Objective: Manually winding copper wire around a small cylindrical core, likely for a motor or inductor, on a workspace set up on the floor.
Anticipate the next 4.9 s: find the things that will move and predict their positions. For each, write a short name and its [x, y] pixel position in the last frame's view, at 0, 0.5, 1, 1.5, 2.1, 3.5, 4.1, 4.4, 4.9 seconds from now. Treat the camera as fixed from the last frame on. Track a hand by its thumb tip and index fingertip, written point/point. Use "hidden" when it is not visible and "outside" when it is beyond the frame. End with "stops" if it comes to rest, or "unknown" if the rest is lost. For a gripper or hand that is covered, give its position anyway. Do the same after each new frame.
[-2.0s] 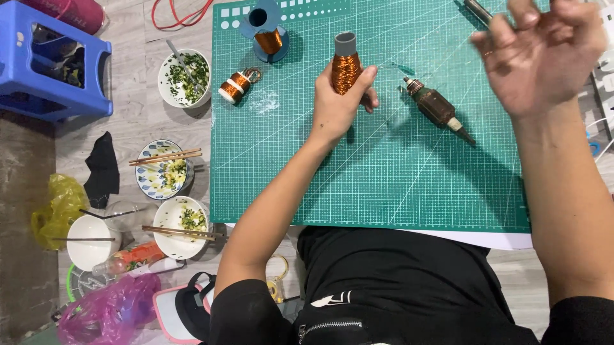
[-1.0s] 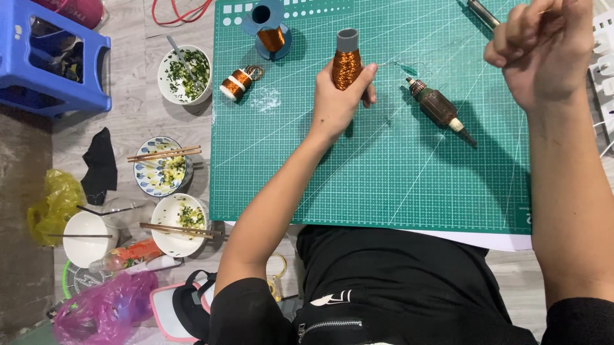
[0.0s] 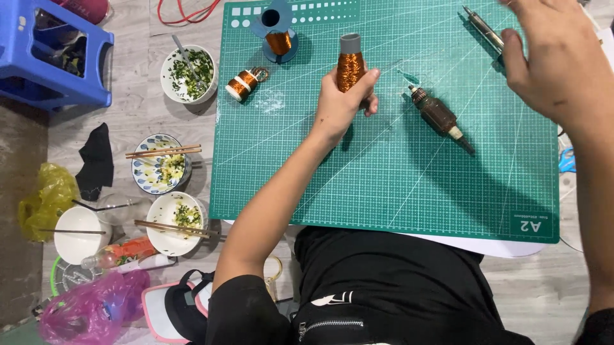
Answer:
gray tube wound with copper wire: [350, 69] [348, 66] [349, 64] [348, 63] [350, 65] [356, 75] [368, 87] [362, 82] [325, 62]
left hand: [378, 74]/[370, 74] [375, 72]/[367, 72] [379, 67]/[369, 67] [377, 67]/[369, 65] [377, 69]/[368, 71] [380, 83]/[375, 70] [387, 96]/[383, 81] [385, 91]/[383, 71] [353, 76]/[353, 56]
right hand: [509, 32]/outside [606, 5]/[590, 42] outside [541, 8]/outside [562, 28]/outside [546, 28]/outside [600, 4]/[576, 36] [559, 33]/outside [574, 39]/[600, 33]

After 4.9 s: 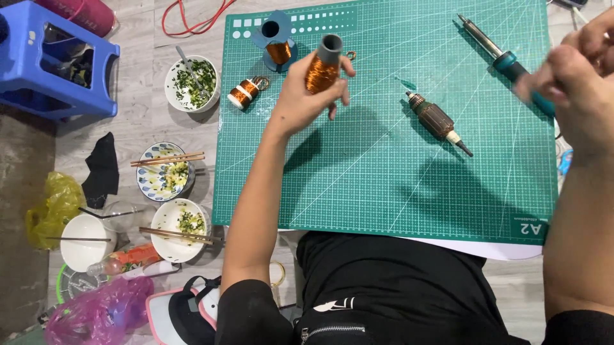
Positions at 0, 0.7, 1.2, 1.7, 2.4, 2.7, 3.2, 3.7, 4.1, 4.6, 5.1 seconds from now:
gray tube wound with copper wire: [322, 71] [248, 38] [259, 41] [356, 80] [372, 92] [369, 94] [366, 95] [356, 88] [370, 91] [367, 88] [373, 111]
left hand: [349, 85]/[349, 65] [275, 46]/[274, 35] [292, 45]/[284, 29] [384, 95]/[379, 86] [393, 108]/[389, 101] [388, 113]/[390, 98] [392, 110]/[389, 99] [377, 101]/[373, 91] [392, 108]/[387, 103] [375, 108]/[381, 99] [359, 126]/[374, 101]
right hand: [561, 48]/[585, 43] [566, 75]/[547, 80] [529, 119]/[521, 106] [395, 120]/[401, 95] [403, 104]/[394, 96] [402, 107]/[399, 98] [402, 113]/[417, 122] [403, 120]/[412, 115] [398, 104]/[401, 116] [393, 129]/[387, 114] [401, 132]/[390, 133]

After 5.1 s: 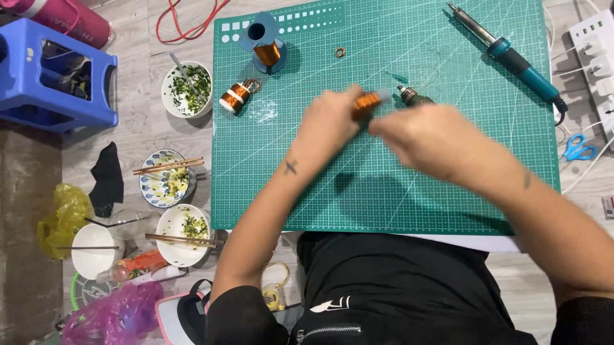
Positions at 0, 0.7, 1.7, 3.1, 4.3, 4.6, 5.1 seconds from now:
gray tube wound with copper wire: [361, 106] [338, 123] [348, 76] [359, 97] [359, 98] [356, 103] [351, 93]
left hand: [348, 122]/[361, 96] [321, 137]/[320, 112] [379, 96]/[377, 73] [389, 110]/[376, 88] [382, 105]/[375, 88] [383, 115]/[380, 91] [377, 105]/[372, 77]
right hand: [386, 127]/[376, 128] [380, 164]/[356, 168] [406, 115]/[395, 114] [412, 118]/[402, 114] [417, 127]/[403, 125] [412, 115]/[404, 113] [403, 129]/[396, 123]

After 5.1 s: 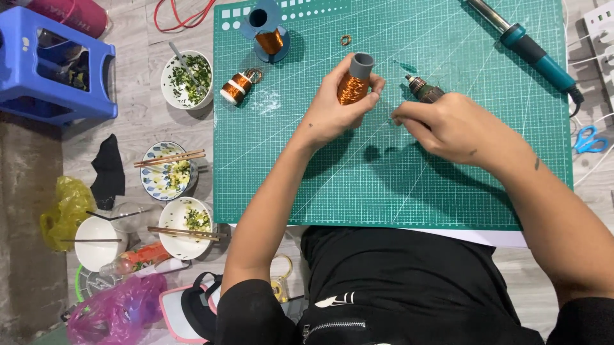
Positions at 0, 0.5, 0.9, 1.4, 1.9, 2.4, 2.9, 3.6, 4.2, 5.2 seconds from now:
gray tube wound with copper wire: [353, 85] [358, 93] [352, 98] [349, 74] [406, 147] [373, 154] [345, 102] [366, 112] [365, 84] [374, 72]
brown motor armature: [435, 100] [435, 100] [435, 100] [435, 100] [435, 100] [435, 100] [435, 100] [389, 226] [395, 193] [427, 137]
left hand: [380, 98]/[376, 68] [386, 102]/[382, 87] [382, 107]/[379, 89] [363, 92]/[360, 64] [386, 135]/[387, 126] [346, 148]/[355, 135] [326, 108]/[323, 89] [345, 108]/[349, 94] [355, 103]/[359, 75] [397, 81]/[389, 67]
right hand: [408, 123]/[400, 117] [423, 104]/[414, 105] [414, 113]/[406, 110] [420, 117]/[411, 110] [417, 92]/[409, 88] [388, 103]/[369, 107] [367, 132]/[356, 141] [400, 62]/[389, 65] [398, 104]/[385, 107] [563, 101]/[555, 81]

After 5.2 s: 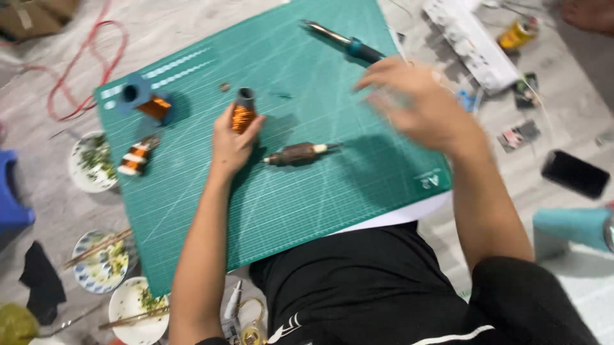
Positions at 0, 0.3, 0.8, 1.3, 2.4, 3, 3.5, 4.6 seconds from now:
gray tube wound with copper wire: [243, 115] [266, 105] [262, 104] [262, 109] [259, 101] [230, 90] [242, 100] [242, 114]
left hand: [266, 117]/[255, 106] [288, 109]/[278, 102] [284, 109]/[273, 107] [285, 114]/[274, 112] [285, 104]/[269, 110] [238, 93]/[242, 94] [257, 108]/[243, 90] [263, 122]/[252, 105]
right hand: [383, 99]/[369, 86] [545, 147]/[581, 142] [529, 157]/[562, 150] [525, 140]/[558, 128] [335, 96]/[342, 92] [260, 113]/[252, 103] [270, 103]/[260, 97] [267, 115]/[256, 111]

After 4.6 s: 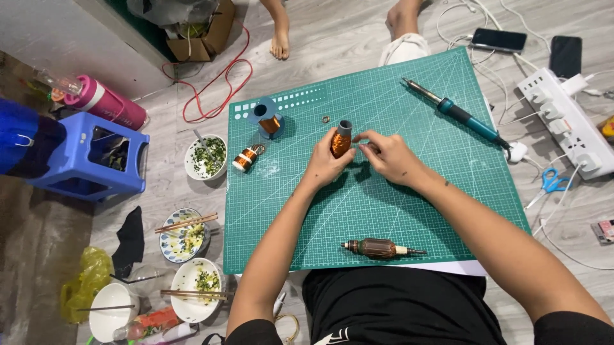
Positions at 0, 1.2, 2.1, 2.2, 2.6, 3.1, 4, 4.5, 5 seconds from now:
gray tube wound with copper wire: [341, 142] [348, 145] [348, 146] [349, 145] [346, 143] [346, 141] [346, 145] [342, 141] [326, 133]
left hand: [356, 152]/[350, 137] [359, 157]/[354, 135] [352, 159]/[353, 137] [353, 158]/[354, 135] [351, 157]/[351, 136] [354, 154]/[350, 134] [354, 158]/[351, 134] [352, 151]/[347, 130] [344, 140]/[333, 124]
right hand: [364, 147]/[356, 141] [366, 150]/[362, 146] [359, 157]/[360, 155] [359, 157]/[362, 156] [359, 157]/[360, 156] [360, 158]/[361, 156] [364, 149]/[360, 141] [360, 155]/[359, 132] [356, 153]/[357, 126]

